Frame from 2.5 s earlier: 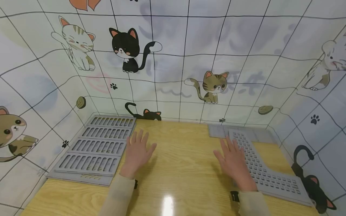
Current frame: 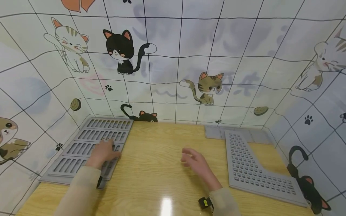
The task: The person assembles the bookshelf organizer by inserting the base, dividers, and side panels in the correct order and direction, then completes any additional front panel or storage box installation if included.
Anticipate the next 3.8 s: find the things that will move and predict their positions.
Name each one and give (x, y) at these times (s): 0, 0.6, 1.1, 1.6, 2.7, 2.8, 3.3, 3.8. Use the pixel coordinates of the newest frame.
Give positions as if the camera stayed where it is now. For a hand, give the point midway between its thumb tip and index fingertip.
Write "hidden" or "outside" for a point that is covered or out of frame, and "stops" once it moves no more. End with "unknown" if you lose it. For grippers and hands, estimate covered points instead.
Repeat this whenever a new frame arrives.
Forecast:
gray slotted base panel: (93, 146) (113, 147) (131, 148) (143, 148) (151, 148) (152, 148) (157, 151) (157, 151)
left hand: (117, 147) (136, 149) (154, 150) (165, 152) (134, 152) (135, 151) (138, 150) (138, 153)
right hand: (185, 151) (184, 153) (185, 155) (186, 159) (177, 168) (177, 169) (180, 171) (211, 157)

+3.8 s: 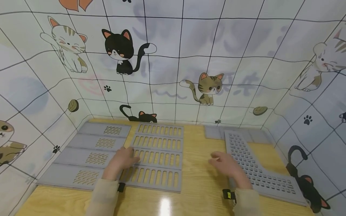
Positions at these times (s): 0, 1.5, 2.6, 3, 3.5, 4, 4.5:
gray slotted base panel: (157, 152) (157, 153) (163, 157) (164, 159) (165, 159) (165, 164) (166, 164)
gray L-shaped perforated divider: (248, 164) hidden (228, 149) (223, 131) (212, 126) stops
left hand: (137, 154) (139, 156) (142, 165) (144, 162) (150, 141) (152, 146) (152, 144)

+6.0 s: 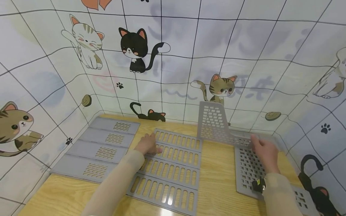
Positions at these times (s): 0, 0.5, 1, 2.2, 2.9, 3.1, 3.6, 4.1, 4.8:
gray L-shaped perforated divider: (215, 127) (207, 125) (198, 122) (176, 118) (172, 117) (171, 117) (172, 116) stops
right hand: (257, 140) (249, 142) (240, 140) (215, 134) (210, 136) (209, 135) (209, 133) (206, 132) (206, 136)

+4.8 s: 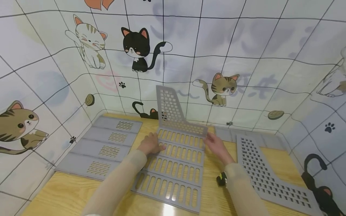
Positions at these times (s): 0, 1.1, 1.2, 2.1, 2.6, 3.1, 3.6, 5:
gray slotted base panel: (176, 161) (178, 154) stops
gray L-shaped perforated divider: (172, 113) (175, 105) stops
gray L-shaped perforated divider: (257, 172) (257, 172) (257, 171) (258, 164) (242, 141) (225, 130) (222, 128) (217, 128)
left hand: (162, 141) (159, 149) stops
right hand: (208, 135) (268, 172) unknown

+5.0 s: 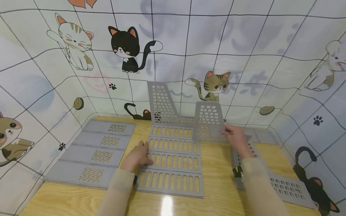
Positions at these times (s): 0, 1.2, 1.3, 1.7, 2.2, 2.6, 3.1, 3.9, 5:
gray L-shaped perforated divider: (211, 127) (203, 125) (190, 125) (168, 122) (165, 123) stops
gray L-shaped perforated divider: (258, 166) (258, 166) (258, 166) (258, 166) (258, 166) (258, 166) (258, 166) (260, 171) (242, 145)
right hand: (224, 129) (240, 136) (229, 137) (210, 135) (205, 135) (217, 136) (263, 160) (264, 164) (244, 144)

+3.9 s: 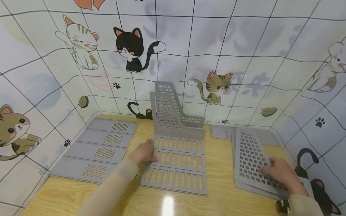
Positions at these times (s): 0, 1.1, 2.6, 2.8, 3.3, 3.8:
gray L-shaped perforated divider: (254, 164) (230, 138) (226, 140) (226, 139) (224, 141) (221, 139)
left hand: (156, 150) (157, 149) (157, 150) (157, 150) (155, 155) (153, 156)
right hand: (266, 165) (245, 144) (235, 147) (235, 146) (261, 149) (264, 150)

